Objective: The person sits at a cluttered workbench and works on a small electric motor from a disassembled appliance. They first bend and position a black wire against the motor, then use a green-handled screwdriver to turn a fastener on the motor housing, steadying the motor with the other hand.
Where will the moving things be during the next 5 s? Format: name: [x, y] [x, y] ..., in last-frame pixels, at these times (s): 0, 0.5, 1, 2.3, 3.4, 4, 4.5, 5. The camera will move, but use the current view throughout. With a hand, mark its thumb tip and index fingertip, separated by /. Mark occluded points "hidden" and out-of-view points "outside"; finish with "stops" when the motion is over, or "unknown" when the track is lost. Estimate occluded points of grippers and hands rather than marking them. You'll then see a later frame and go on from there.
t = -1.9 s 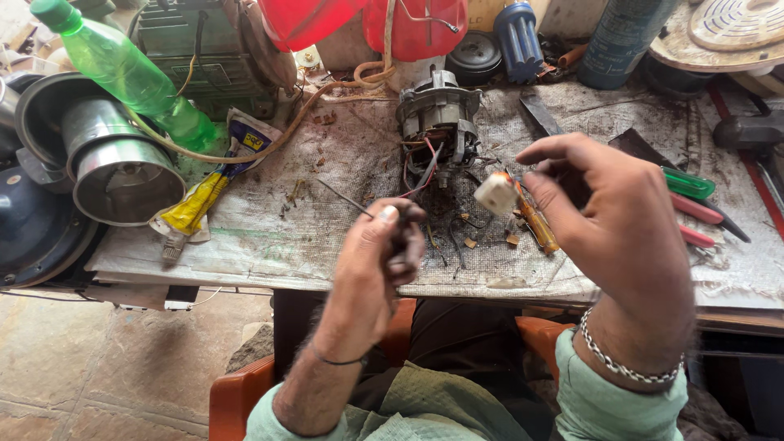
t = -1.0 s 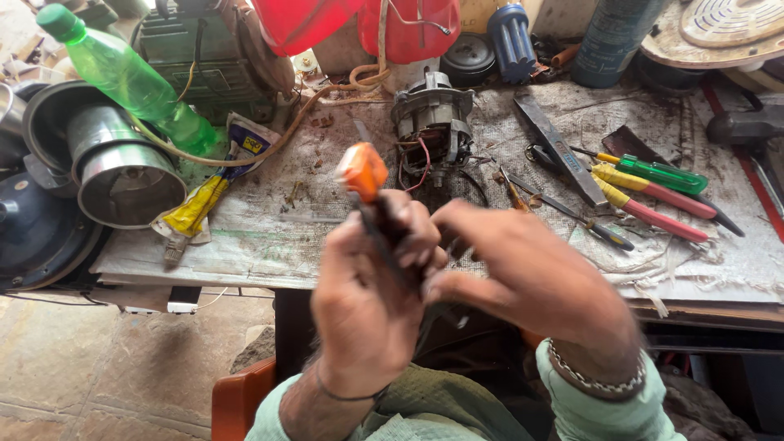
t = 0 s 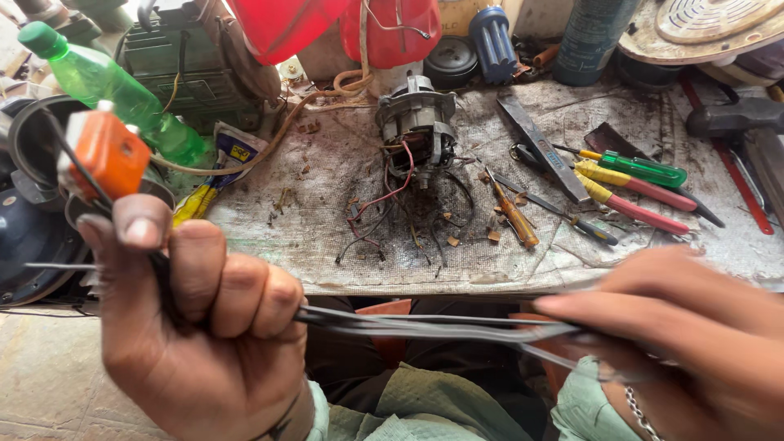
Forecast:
black power cord with orange plug: [331, 320] [505, 344] [404, 251] [319, 206] [778, 141] [744, 109] stops
small grey electric motor with wires: [416, 127] [416, 127] [416, 127] [416, 127] [416, 127] [416, 127] [410, 140] [416, 150]
green-handled screwdriver: [620, 164] [620, 164] [620, 164] [620, 164] [620, 164] [620, 164] [610, 178] [674, 158]
left hand: [90, 234]/[159, 252] [322, 198]/[375, 185] [367, 197]/[391, 191] [294, 178]/[333, 182] [464, 127]/[472, 104] [399, 103]/[292, 45] [434, 125]/[335, 65] [440, 133]/[354, 79]
right hand: [577, 341]/[546, 285] [625, 203]/[624, 195] [540, 340]/[489, 312] [419, 251]/[433, 249] [765, 178]/[767, 178] [683, 174]/[699, 145] [646, 196]/[657, 170] [722, 153]/[741, 135]

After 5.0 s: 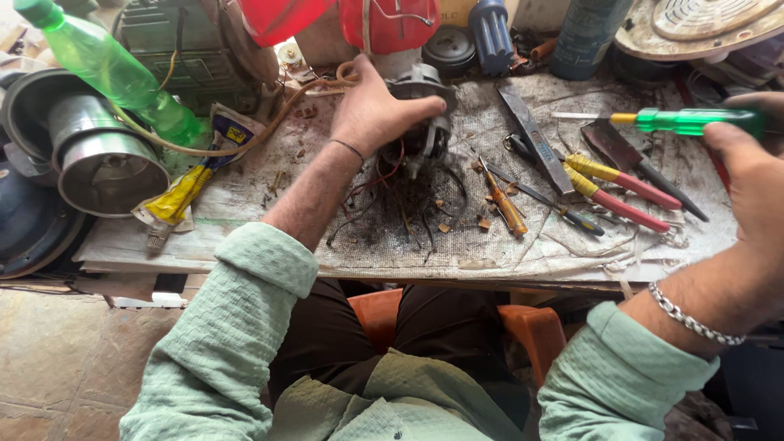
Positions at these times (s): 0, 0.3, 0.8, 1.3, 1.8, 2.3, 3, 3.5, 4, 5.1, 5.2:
small grey electric motor with wires: [418, 125] [441, 125] [389, 134] [366, 137] [401, 104] [379, 116] [364, 124] [363, 123] [359, 121] [339, 126] [338, 127]
green-handled screwdriver: [662, 120] [714, 98] [574, 72] [308, 165] [427, 120] [389, 113] [320, 124] [326, 130] [344, 140] [258, 144] [283, 156]
left hand: [441, 109]/[359, 54] [441, 155]/[413, 63] [357, 169]/[404, 83] [363, 143]/[386, 69] [414, 154]/[392, 126] [378, 146]/[370, 130] [378, 159]/[361, 135] [369, 161]/[362, 135] [371, 162]/[362, 138] [361, 164]/[354, 141] [360, 166]/[352, 142]
right hand: [710, 131]/[728, 114] [761, 128]/[770, 110] [708, 139]/[713, 115] [551, 237]/[579, 220] [514, 206]/[559, 209] [506, 211]/[552, 214] [454, 224]/[494, 228] [451, 226]/[495, 228] [459, 236]/[479, 212] [433, 214]/[434, 177] [442, 218]/[454, 189]

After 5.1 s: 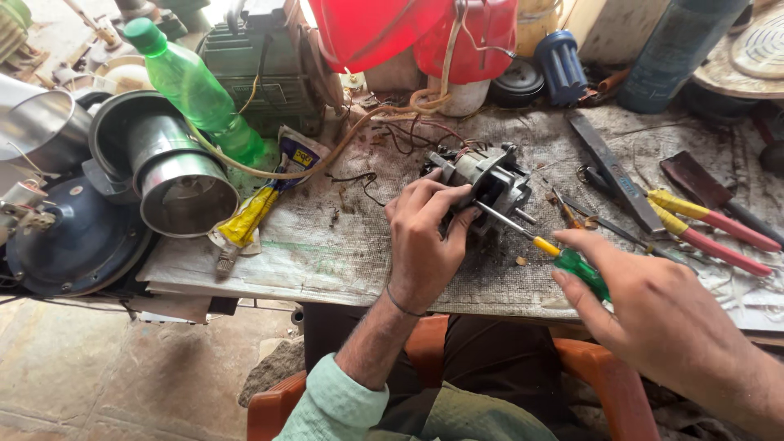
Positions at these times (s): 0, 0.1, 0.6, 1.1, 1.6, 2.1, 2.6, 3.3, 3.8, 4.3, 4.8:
green-handled screwdriver: [561, 256] [559, 256] [581, 250] [579, 270] [578, 266] stops
left hand: [472, 212]/[469, 189] [470, 215]/[467, 190] [474, 215]/[468, 189] [478, 220]/[468, 193] [480, 219]/[464, 185] [491, 226]/[450, 177] [488, 226]/[450, 185] [487, 222]/[449, 171] [485, 216]/[447, 172] stops
right hand: [565, 276]/[562, 233] [571, 279]/[579, 246] [611, 274]/[633, 258] [593, 303]/[618, 276] [601, 298]/[625, 273] [600, 296]/[625, 275] [593, 302]/[619, 277] [606, 299]/[631, 272] [599, 302]/[619, 282] [606, 294]/[636, 271] [600, 299]/[626, 278]

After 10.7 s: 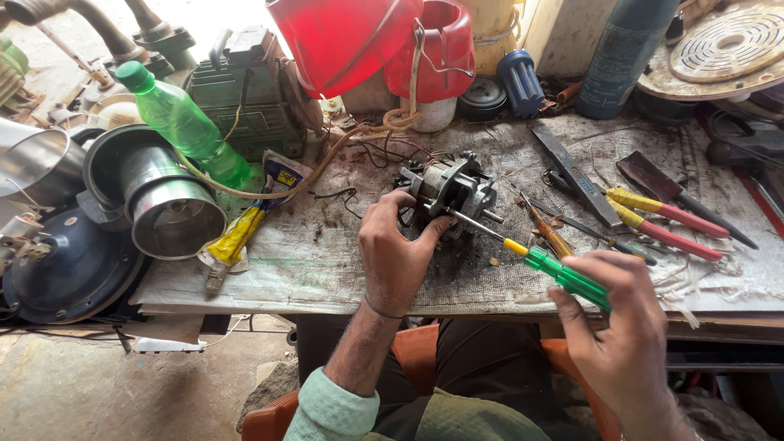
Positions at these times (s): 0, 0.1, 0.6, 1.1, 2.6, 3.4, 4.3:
left hand: [445, 219]/[414, 201] [446, 218]/[414, 200] [439, 209]/[414, 199] [441, 210]/[414, 201] [445, 222]/[436, 181] [446, 222]/[428, 181] [446, 230]/[461, 194]

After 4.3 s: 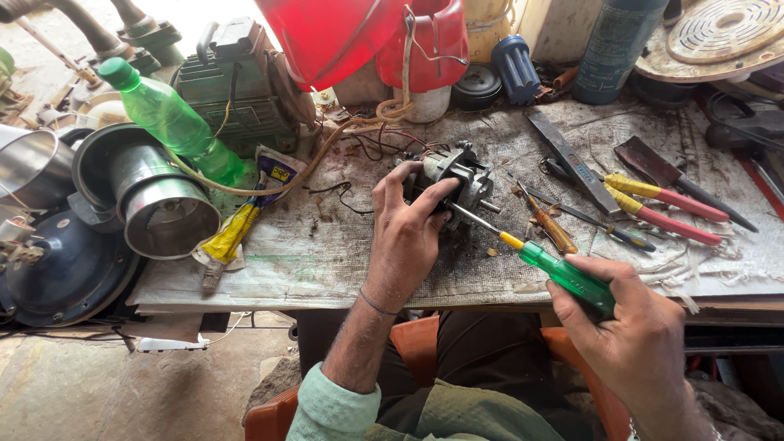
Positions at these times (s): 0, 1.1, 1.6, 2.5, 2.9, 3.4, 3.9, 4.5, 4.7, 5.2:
left hand: [442, 220]/[455, 183] [440, 219]/[447, 193] [440, 218]/[447, 191] [441, 217]/[445, 191] [437, 210]/[444, 191] [438, 207]/[398, 175] [438, 208]/[393, 170] [439, 208]/[396, 179] stops
right hand: [556, 290]/[580, 264] [563, 281]/[602, 255] [565, 280]/[602, 258] [562, 288]/[607, 257] [568, 277]/[604, 253] [559, 287]/[595, 259] [554, 278]/[587, 257] [555, 273]/[577, 264] [543, 281]/[574, 258] [533, 278]/[557, 252]

